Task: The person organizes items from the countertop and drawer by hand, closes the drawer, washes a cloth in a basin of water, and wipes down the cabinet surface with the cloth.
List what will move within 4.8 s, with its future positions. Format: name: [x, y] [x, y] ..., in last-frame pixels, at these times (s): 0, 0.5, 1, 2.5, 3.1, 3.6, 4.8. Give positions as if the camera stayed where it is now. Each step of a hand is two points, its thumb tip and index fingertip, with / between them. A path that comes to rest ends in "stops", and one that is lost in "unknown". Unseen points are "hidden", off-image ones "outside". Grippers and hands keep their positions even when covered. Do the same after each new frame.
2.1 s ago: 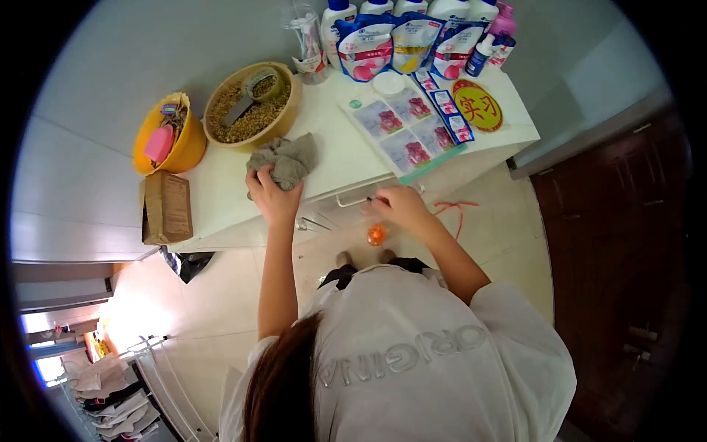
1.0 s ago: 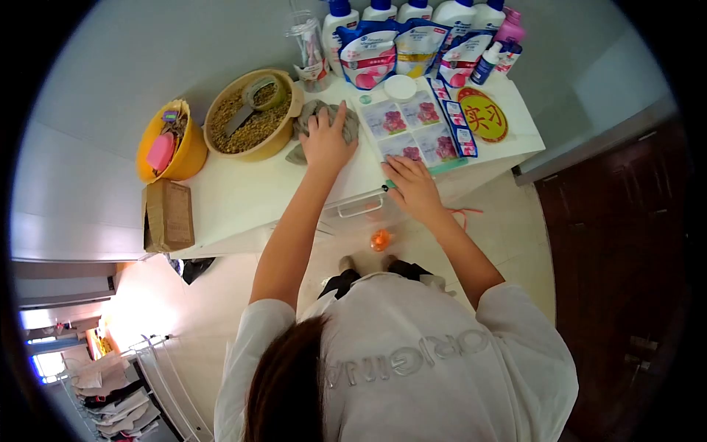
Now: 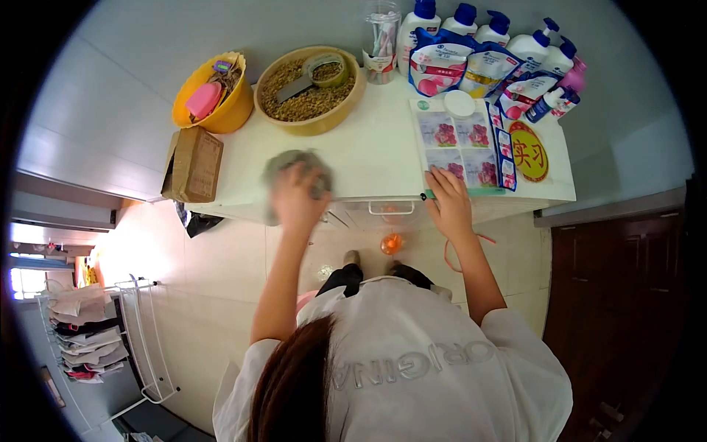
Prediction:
grey cleaning cloth: [296, 179] [273, 157] [377, 151] [293, 225] [313, 350] [324, 321] [322, 322]
left hand: [322, 194]/[315, 172] [303, 170]/[293, 148] [398, 186]/[407, 161] [328, 235]/[315, 217] [325, 346]/[313, 346] [335, 317]/[320, 316] [310, 329]/[307, 334]
right hand: [430, 200]/[430, 174] [429, 200]/[429, 174] [428, 198]/[428, 173] [425, 215]/[425, 184] [347, 327]/[330, 317] [328, 314]/[316, 315] [316, 318]/[319, 320]

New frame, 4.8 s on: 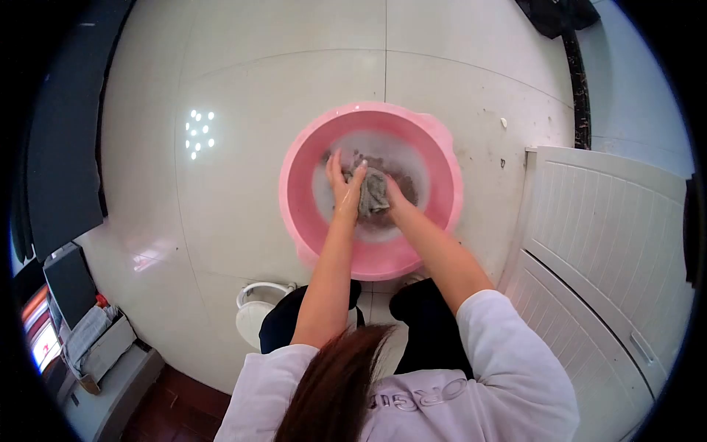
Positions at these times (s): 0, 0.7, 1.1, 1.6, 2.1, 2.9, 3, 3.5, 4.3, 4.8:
grey cleaning cloth: [372, 190] [368, 206] [377, 210] [387, 221] [386, 209] [349, 238] [364, 251] hidden hidden hidden
left hand: [363, 165]/[341, 151] [357, 188]/[351, 181] [390, 219]/[385, 191] [393, 229]/[396, 210] [398, 218]/[395, 202] [318, 214]/[343, 209] [323, 228]/[357, 219] unknown
right hand: [375, 168]/[365, 170] [367, 181]/[357, 190] [375, 186]/[364, 193] [382, 194]/[369, 192] [386, 194]/[372, 191] [345, 269]/[380, 221] [351, 299]/[402, 239] unknown

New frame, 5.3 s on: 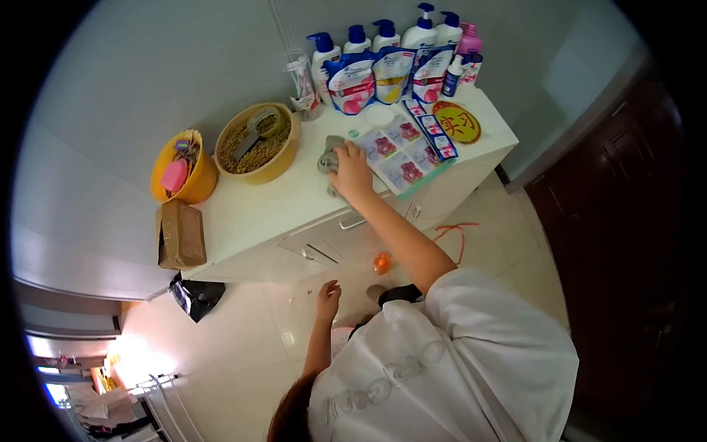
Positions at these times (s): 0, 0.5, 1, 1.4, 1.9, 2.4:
grey cleaning cloth: [333, 159] [335, 200] [452, 196] [411, 186] [303, 178] [314, 181]
flat zip pouch with pink pictures: [401, 152] [401, 152] [398, 152] [387, 146] stops
left hand: [338, 289]/[336, 281] [377, 264]/[375, 258] [403, 199]/[403, 173] [383, 193]/[372, 163] [306, 223]/[285, 207] [339, 269]/[320, 251]
right hand: [333, 173]/[337, 149] [339, 217]/[337, 189] [451, 203]/[457, 178] [413, 195]/[416, 167] [301, 188]/[298, 161] [359, 279]/[347, 268]

